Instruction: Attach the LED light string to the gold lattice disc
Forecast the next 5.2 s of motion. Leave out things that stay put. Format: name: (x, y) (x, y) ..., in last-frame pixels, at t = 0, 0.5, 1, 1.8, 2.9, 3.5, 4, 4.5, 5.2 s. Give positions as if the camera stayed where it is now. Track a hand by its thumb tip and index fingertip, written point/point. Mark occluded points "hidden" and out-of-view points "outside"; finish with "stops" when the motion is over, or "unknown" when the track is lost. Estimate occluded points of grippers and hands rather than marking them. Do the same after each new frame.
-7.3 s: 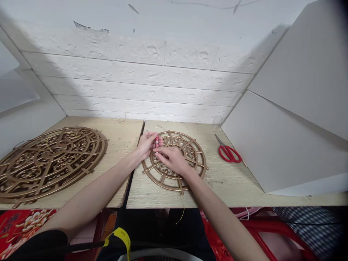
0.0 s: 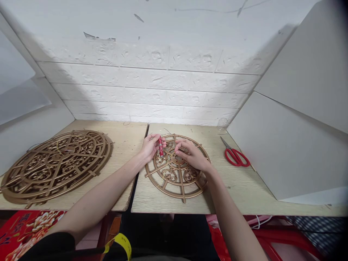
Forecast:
thin gold string: (177, 167) (177, 157) (182, 147) (193, 146) (202, 144) (205, 143) (180, 144) (165, 153) (160, 152)
right hand: (176, 151)/(175, 153) (176, 146)/(176, 146) (184, 140)/(184, 140) (205, 132)/(205, 132) (225, 132)/(226, 135) (229, 133)/(229, 135) (183, 140)/(182, 138) (164, 153)/(162, 152) (161, 155)/(158, 151)

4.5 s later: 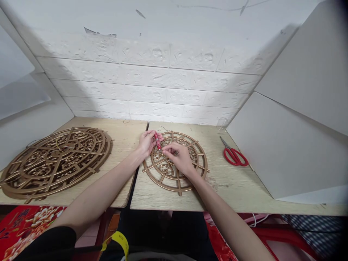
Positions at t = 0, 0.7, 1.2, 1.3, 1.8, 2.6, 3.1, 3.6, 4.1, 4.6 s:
thin gold string: (164, 151) (159, 150) (157, 150) (157, 150) (157, 150) (158, 151) hidden hidden hidden hidden
left hand: (155, 131)/(154, 132) (158, 131)/(156, 133) (158, 133)/(158, 134) (158, 133)/(158, 134) (160, 132)/(158, 134) (162, 132)/(159, 133) (159, 132)/(157, 133) (160, 133)/(157, 133) (162, 133)/(158, 134) (165, 132)/(160, 133)
right hand: (164, 151)/(161, 150) (160, 153)/(158, 149) (159, 154)/(153, 151) (159, 154)/(154, 151) (159, 155)/(154, 151) (160, 156)/(155, 150) (241, 192)/(240, 183) (251, 192)/(247, 187) (205, 149)/(206, 153) (201, 141)/(202, 148)

